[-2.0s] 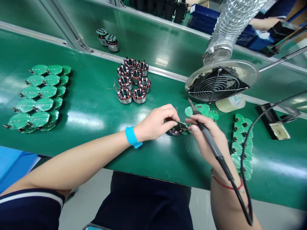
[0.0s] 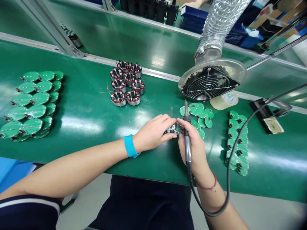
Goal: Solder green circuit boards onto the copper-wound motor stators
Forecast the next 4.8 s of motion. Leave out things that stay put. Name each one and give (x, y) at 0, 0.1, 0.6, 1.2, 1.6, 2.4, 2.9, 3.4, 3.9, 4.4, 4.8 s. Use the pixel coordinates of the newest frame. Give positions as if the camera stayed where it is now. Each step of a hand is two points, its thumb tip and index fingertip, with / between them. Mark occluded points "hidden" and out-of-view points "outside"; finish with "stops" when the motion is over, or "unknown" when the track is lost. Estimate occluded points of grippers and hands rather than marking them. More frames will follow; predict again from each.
black soldering iron: (188, 138) (191, 137) (191, 139) (192, 140) (190, 139) (181, 141) (186, 141) (183, 136) (227, 128) (243, 130) (231, 132)
copper-wound motor stator: (173, 132) (172, 130) (170, 133) (169, 134) (169, 132) (170, 134) (172, 134) (173, 133) (160, 96) (164, 56) (156, 55)
round green circuit board: (174, 128) (173, 128) (172, 130) (171, 130) (171, 128) (172, 130) (174, 130) (175, 130) (161, 91) (165, 51) (157, 48)
left hand: (174, 134)/(176, 124) (173, 133)/(177, 123) (172, 135)/(176, 127) (175, 136)/(171, 130) (171, 127)/(170, 129) (171, 127)/(173, 129) (173, 127)/(172, 129) (176, 125)/(171, 127) (167, 98)/(163, 89) (169, 55)/(164, 48) (130, 106)/(129, 104)
right hand: (180, 135)/(177, 120) (180, 133)/(181, 120) (179, 133)/(179, 123) (176, 132)/(183, 121) (177, 132)/(182, 123) (167, 137)/(175, 127) (169, 137)/(179, 125) (169, 138)/(175, 125) (222, 113)/(222, 107) (233, 119)/(236, 110) (217, 123)/(220, 121)

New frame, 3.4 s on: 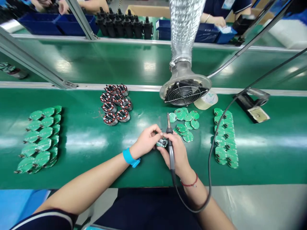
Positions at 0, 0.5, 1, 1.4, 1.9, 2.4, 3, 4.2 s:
black soldering iron: (170, 144) (211, 128) (224, 129) (213, 132) (181, 138) (192, 141) (170, 139) (169, 137)
copper-wound motor stator: (162, 143) (145, 112) (146, 73) (137, 76) stops
round green circuit board: (162, 141) (145, 109) (146, 69) (136, 71) stops
copper-wound motor stator: (123, 116) (123, 116) (124, 117) (124, 117) (156, 136) (161, 138) (159, 139) (153, 140)
round green circuit board: hidden (176, 135) (176, 135) (176, 135) (176, 134) (183, 139) (163, 138) (160, 136)
left hand: (164, 135)/(161, 136) (152, 113)/(148, 105) (150, 71)/(145, 66) (123, 124)/(122, 122) (156, 144)/(159, 137) (159, 145)/(162, 133) (151, 142)/(153, 143) (160, 140)/(159, 143)
right hand: (159, 148)/(161, 136) (204, 116)/(204, 109) (213, 120)/(216, 111) (200, 126)/(204, 123) (181, 138)/(173, 131) (179, 141)/(190, 131) (163, 143)/(160, 128) (161, 140)/(157, 130)

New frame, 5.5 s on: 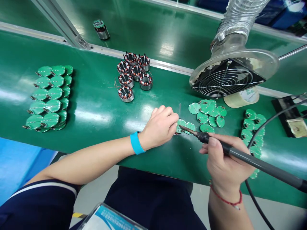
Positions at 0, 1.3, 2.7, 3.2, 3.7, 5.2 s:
black soldering iron: (230, 150) (198, 131) (216, 169) (211, 173) (214, 170) (190, 133)
right hand: (205, 137)/(207, 135) (180, 131)/(191, 111) (192, 153)/(202, 150) (188, 152)/(197, 151) (190, 150)/(198, 150) (177, 130)/(181, 113)

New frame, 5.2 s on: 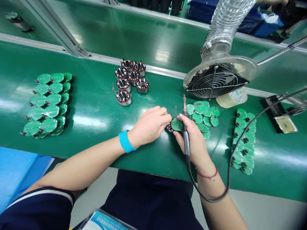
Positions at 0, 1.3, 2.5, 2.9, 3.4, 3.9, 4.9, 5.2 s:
black soldering iron: (186, 133) (218, 172) (218, 158) (195, 134) (198, 136) (207, 131) (205, 144) (204, 143)
copper-wound motor stator: (170, 127) (175, 129) hidden (174, 128) (175, 131) (176, 133) (177, 134) (176, 137)
round green circuit board: (177, 125) (178, 124) (180, 124) (179, 122) (181, 127) (181, 127) (183, 129) (183, 130)
left hand: (168, 121)/(166, 127) (173, 128)/(169, 134) (177, 131)/(171, 132) (176, 127)/(173, 126) (177, 128)/(180, 128) (175, 142)/(181, 126) (179, 135)/(181, 132) (178, 133)/(176, 136)
right hand: (175, 131)/(177, 114) (196, 158)/(204, 153) (200, 146)/(209, 134) (182, 128)/(184, 113) (177, 131)/(182, 115) (182, 129)/(187, 113) (183, 134)/(193, 122) (183, 136)/(190, 124)

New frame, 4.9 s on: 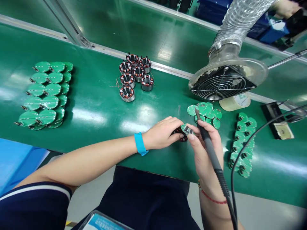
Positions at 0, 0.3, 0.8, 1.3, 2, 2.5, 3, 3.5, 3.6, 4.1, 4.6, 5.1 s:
black soldering iron: (209, 145) (208, 144) (208, 144) (207, 150) (201, 147) (196, 146) (195, 146) (200, 150) (199, 150) (198, 152) (200, 152) (200, 148)
copper-wound motor stator: (180, 134) (178, 137) (177, 136) (181, 138) (179, 137) (181, 138) (184, 140) (182, 141) (182, 142) (183, 142) (186, 144) (185, 146)
round green circuit board: (187, 129) (187, 130) (188, 130) (191, 130) (189, 138) (185, 137) (187, 138) (185, 139) (185, 140) (186, 140) (188, 142) (187, 144)
left hand: (182, 135)/(183, 132) (180, 133)/(178, 136) (179, 141)/(179, 137) (178, 131)/(176, 138) (175, 144)/(186, 133) (175, 144)/(186, 133) (184, 147)/(189, 135) (181, 147)/(187, 137) (180, 147)/(187, 138) (178, 146)/(185, 138) (182, 137)/(179, 138) (185, 139)/(180, 136)
right hand: (187, 134)/(197, 123) (187, 136)/(194, 124) (190, 134)/(197, 124) (188, 137)/(197, 127) (185, 144)/(190, 131) (182, 143)/(188, 130) (185, 148)/(190, 131) (187, 144)/(194, 131) (187, 144)/(192, 132) (185, 144)/(193, 135) (186, 144)/(195, 133) (188, 141)/(191, 130)

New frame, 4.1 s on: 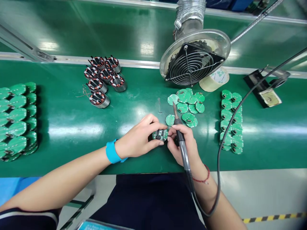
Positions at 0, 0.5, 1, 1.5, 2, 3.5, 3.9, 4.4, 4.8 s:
black soldering iron: (182, 142) (183, 142) (182, 138) (179, 144) (179, 141) (218, 112) (225, 118) (205, 118) (177, 123)
copper-wound motor stator: (159, 137) (161, 139) (162, 140) (162, 139) (163, 137) (133, 49) (140, 39) (122, 37) (122, 37)
round green circuit board: (160, 134) (161, 136) (162, 138) (162, 137) (164, 134) (130, 44) (139, 33) (120, 30) (120, 30)
copper-wound motor stator: (118, 83) (118, 83) (118, 83) (118, 83) (118, 83) hidden hidden (128, 95) (147, 113)
left hand: (162, 141)/(168, 131) (164, 131)/(161, 133) (168, 132)/(163, 131) (165, 141)/(166, 133) (164, 139)/(165, 136) (142, 63)/(135, 55) (143, 43)/(137, 36) (126, 102)/(129, 103) (148, 113)/(148, 109)
right hand: (170, 137)/(172, 127) (169, 137)/(175, 124) (170, 134)/(170, 121) (164, 145)/(168, 125) (166, 144)/(167, 131) (210, 97)/(213, 88) (217, 101)/(217, 95) (191, 115)/(197, 108) (169, 124)/(170, 114)

